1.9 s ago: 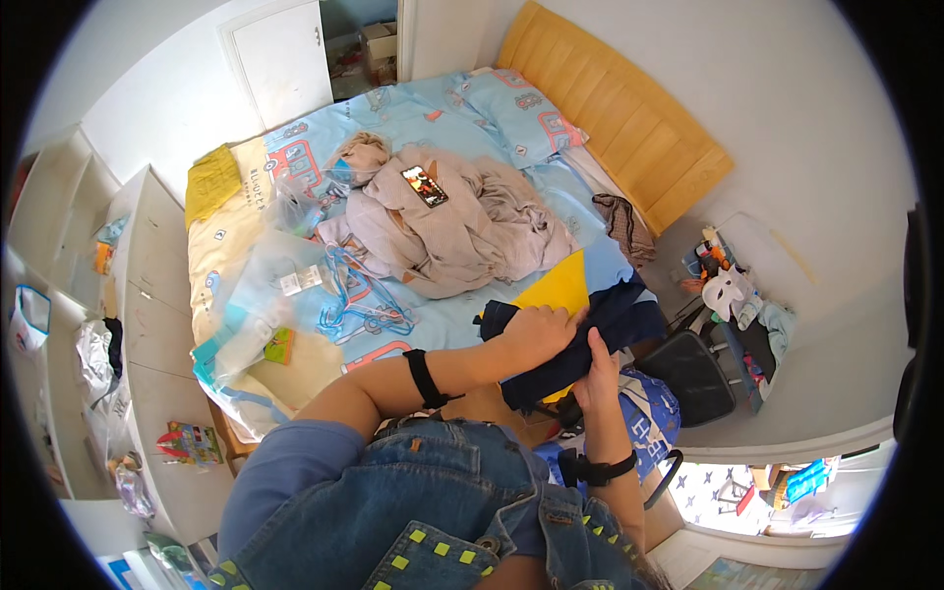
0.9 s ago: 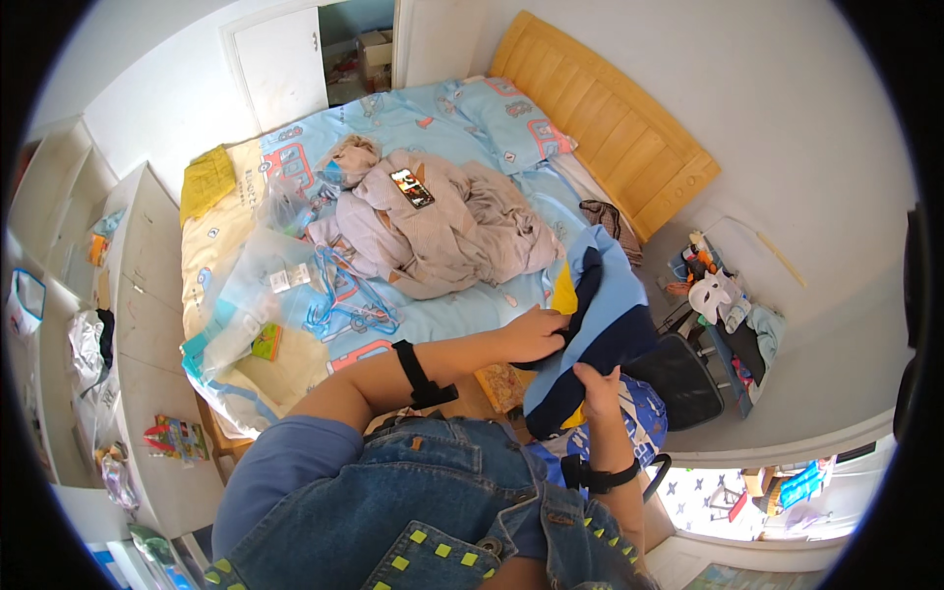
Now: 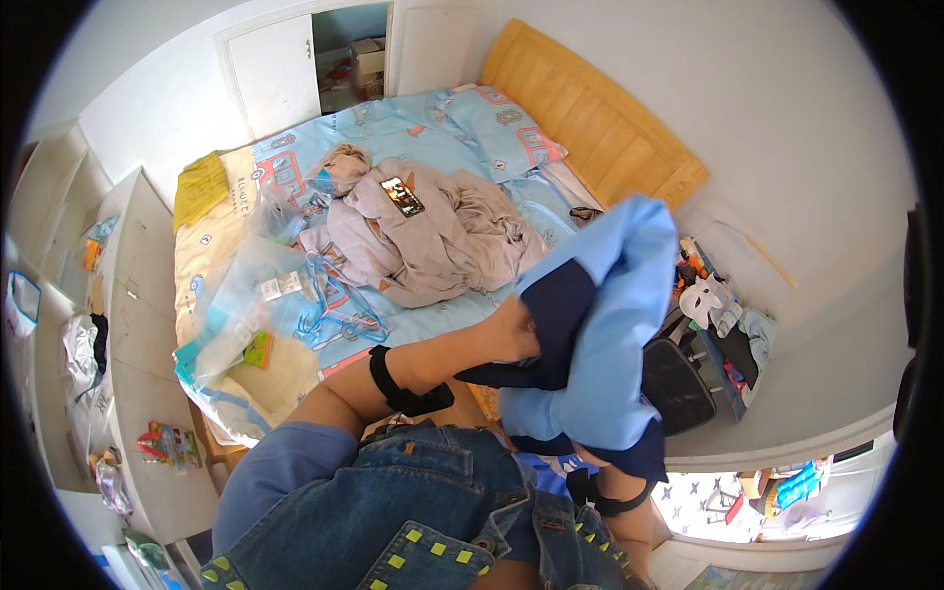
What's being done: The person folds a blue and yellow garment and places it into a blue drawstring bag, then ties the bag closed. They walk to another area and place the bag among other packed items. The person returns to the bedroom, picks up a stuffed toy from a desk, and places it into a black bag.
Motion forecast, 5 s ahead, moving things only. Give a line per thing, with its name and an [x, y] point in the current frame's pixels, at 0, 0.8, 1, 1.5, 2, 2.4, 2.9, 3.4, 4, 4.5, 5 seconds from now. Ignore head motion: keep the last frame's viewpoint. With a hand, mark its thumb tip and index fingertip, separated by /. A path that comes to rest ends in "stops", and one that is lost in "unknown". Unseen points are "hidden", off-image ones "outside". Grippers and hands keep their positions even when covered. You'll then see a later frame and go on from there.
navy, light blue and yellow garment: [597, 324] [568, 339] [555, 341] [568, 379] [599, 309] [596, 301] [625, 353] [600, 395] [534, 560] [478, 563] [500, 522]
blue patterned drawstring bag: [549, 472] [549, 472] [549, 472] [549, 472] [549, 472] [549, 472] [549, 472] [549, 472] [549, 472] [611, 468] [638, 485]
left hand: [562, 341]/[581, 295] [545, 346]/[556, 320] [544, 336]/[534, 275] [551, 383]/[573, 276] [601, 295]/[613, 267] [619, 387]/[641, 356] [568, 382]/[624, 296] [551, 417]/[570, 368] [521, 527]/[531, 522] [527, 474]/[524, 477] [554, 496]/[555, 502]
right hand: [558, 413]/[561, 385] [557, 428]/[565, 377] [552, 452]/[538, 410] [567, 454]/[565, 408] [547, 343]/[561, 328] [642, 357]/[620, 315] [649, 382]/[645, 347] [588, 417]/[606, 394] [537, 577]/[536, 559] [477, 572]/[476, 563] [514, 526]/[521, 513]

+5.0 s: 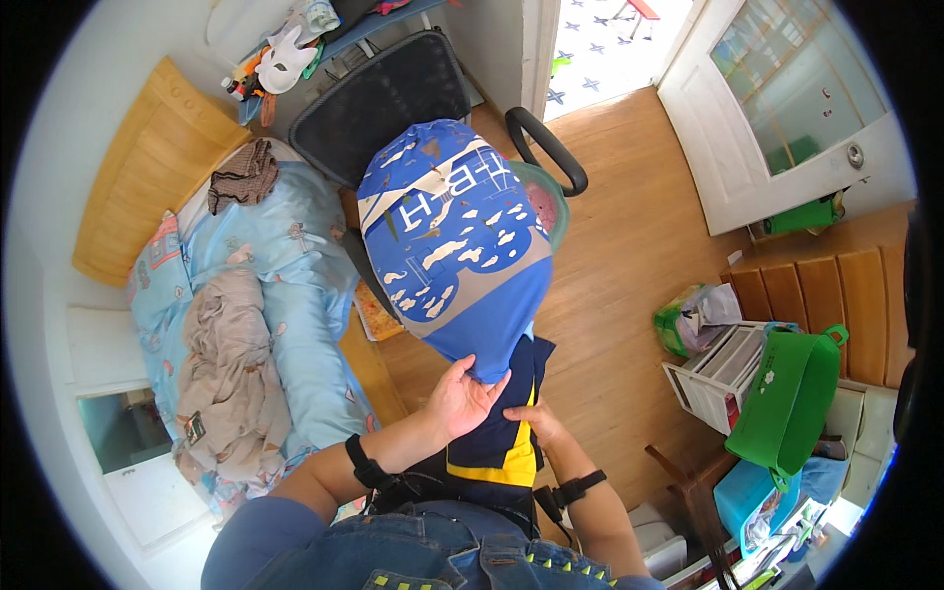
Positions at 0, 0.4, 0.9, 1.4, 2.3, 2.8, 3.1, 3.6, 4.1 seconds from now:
navy, light blue and yellow garment: [499, 428] [489, 437] [513, 425] [493, 404] [511, 418] hidden hidden hidden hidden
left hand: [471, 355]/[486, 348] [503, 342]/[514, 337] [499, 376]/[522, 377] [478, 370]/[492, 336] [509, 368]/[507, 365] [517, 384]/[514, 379] [515, 395]/[514, 388] [500, 354]/[504, 351] [507, 365]/[508, 358]
right hand: [507, 416]/[504, 381] [487, 407]/[484, 378] [512, 380]/[498, 352] [506, 362]/[498, 336] [480, 309]/[479, 291] [513, 366]/[512, 347] [512, 362]/[512, 343] [488, 347]/[488, 327] [492, 345]/[495, 324]

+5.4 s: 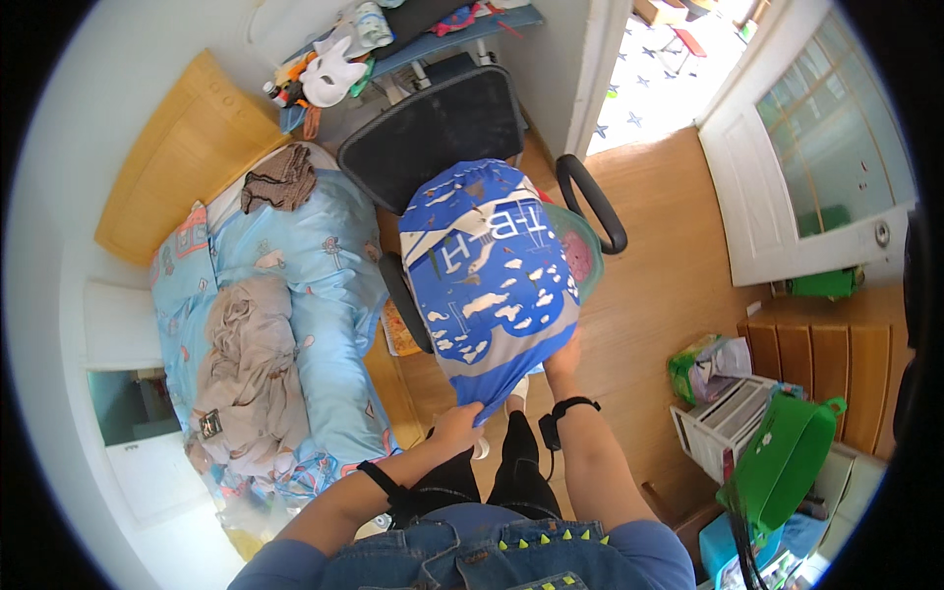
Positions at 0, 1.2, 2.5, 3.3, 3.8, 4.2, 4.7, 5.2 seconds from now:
blue patterned drawstring bag: [488, 277] [426, 233] [434, 293] [444, 292] [445, 288] [446, 297] [440, 286] [439, 273]
left hand: [484, 427]/[481, 412] [283, 192]/[291, 193] [357, 284]/[363, 280] [416, 393]/[411, 368] [406, 340]/[396, 333] [408, 407]/[405, 393] [400, 321]/[391, 318] [393, 351]/[387, 345]
right hand: [547, 330]/[563, 324] [597, 105]/[590, 115] [524, 393]/[542, 367] [528, 387]/[525, 376] [465, 351]/[449, 333] [466, 318]/[478, 308] [460, 339]/[464, 336] [572, 222]/[566, 221]

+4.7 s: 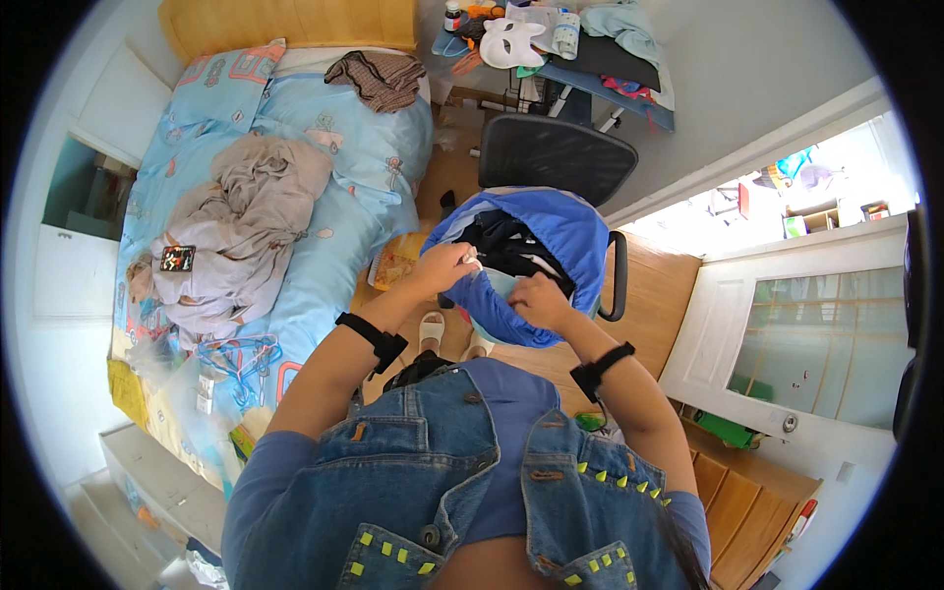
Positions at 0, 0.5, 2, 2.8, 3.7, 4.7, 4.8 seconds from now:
blue patterned drawstring bag: [522, 263] [543, 258] [539, 252] [532, 248] [537, 251] [547, 292] [548, 286]
left hand: [477, 269]/[467, 262] [486, 291]/[477, 283] [525, 206]/[532, 208] [494, 263]/[500, 251] [517, 296]/[515, 261] [600, 297]/[595, 292] [590, 266]/[584, 263]
right hand: [512, 307]/[513, 306] [631, 281]/[628, 278] [601, 151]/[603, 186] [624, 186]/[622, 185] [555, 273]/[555, 273] [625, 311]/[621, 306] [628, 248]/[626, 241]

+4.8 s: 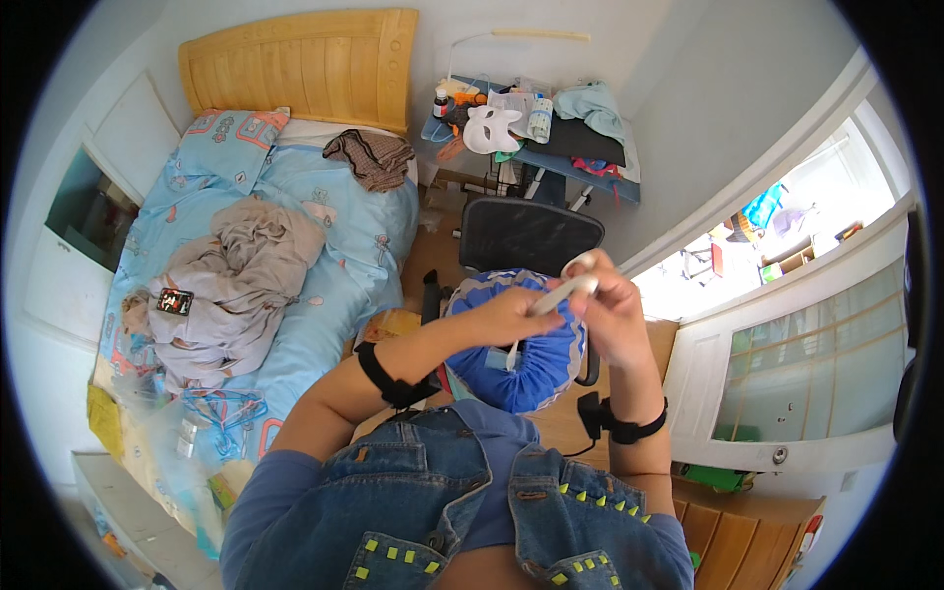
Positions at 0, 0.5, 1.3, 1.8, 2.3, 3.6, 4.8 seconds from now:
blue patterned drawstring bag: [513, 342] [499, 330] [502, 326] [501, 321] [501, 326] [500, 335] [549, 531]
left hand: [551, 327]/[548, 325] [469, 341]/[470, 333] [475, 347]/[469, 344] [464, 335]/[472, 328] [477, 326]/[461, 320] [440, 330]/[438, 339] [520, 493]/[498, 493]
right hand: [574, 302]/[574, 298] [517, 357]/[514, 321] [488, 353]/[488, 349] [494, 351]/[475, 344] [518, 342]/[510, 340] [550, 330]/[552, 328] [550, 586]/outside

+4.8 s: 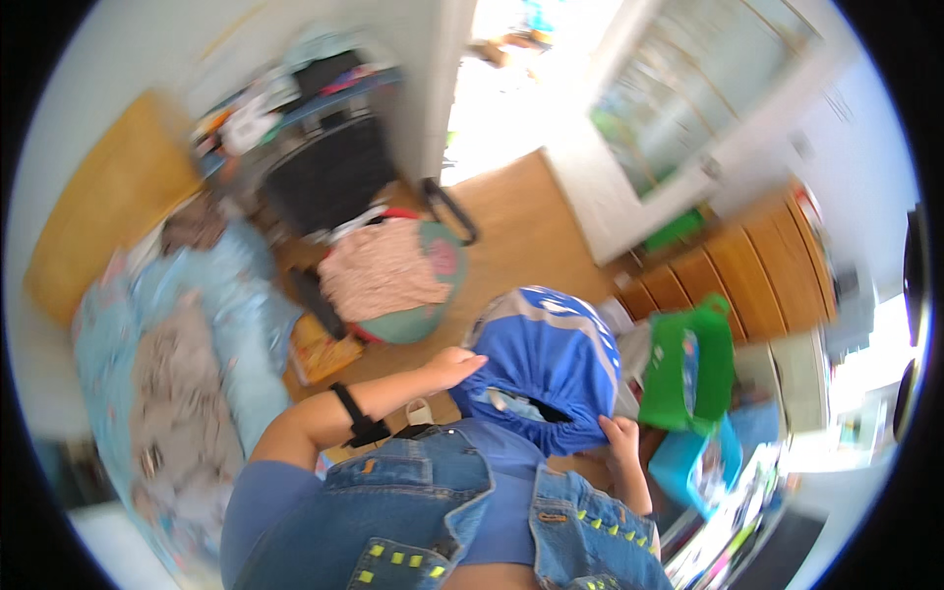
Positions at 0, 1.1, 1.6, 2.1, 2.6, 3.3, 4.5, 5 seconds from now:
blue patterned drawstring bag: [540, 369] [616, 207] [582, 91] [546, 49] [517, 10] outside outside [275, 2]
left hand: [479, 357]/[465, 373] [575, 190]/[567, 204] [552, 93]/[547, 105] [520, 49]/[518, 59] [496, 17]/[493, 22] outside outside [273, 9]/[278, 11]
right hand: [596, 417]/[602, 436] [653, 233]/[659, 242] [624, 107]/[632, 115] [582, 53]/[589, 57] [551, 13]/[559, 14] outside outside outside

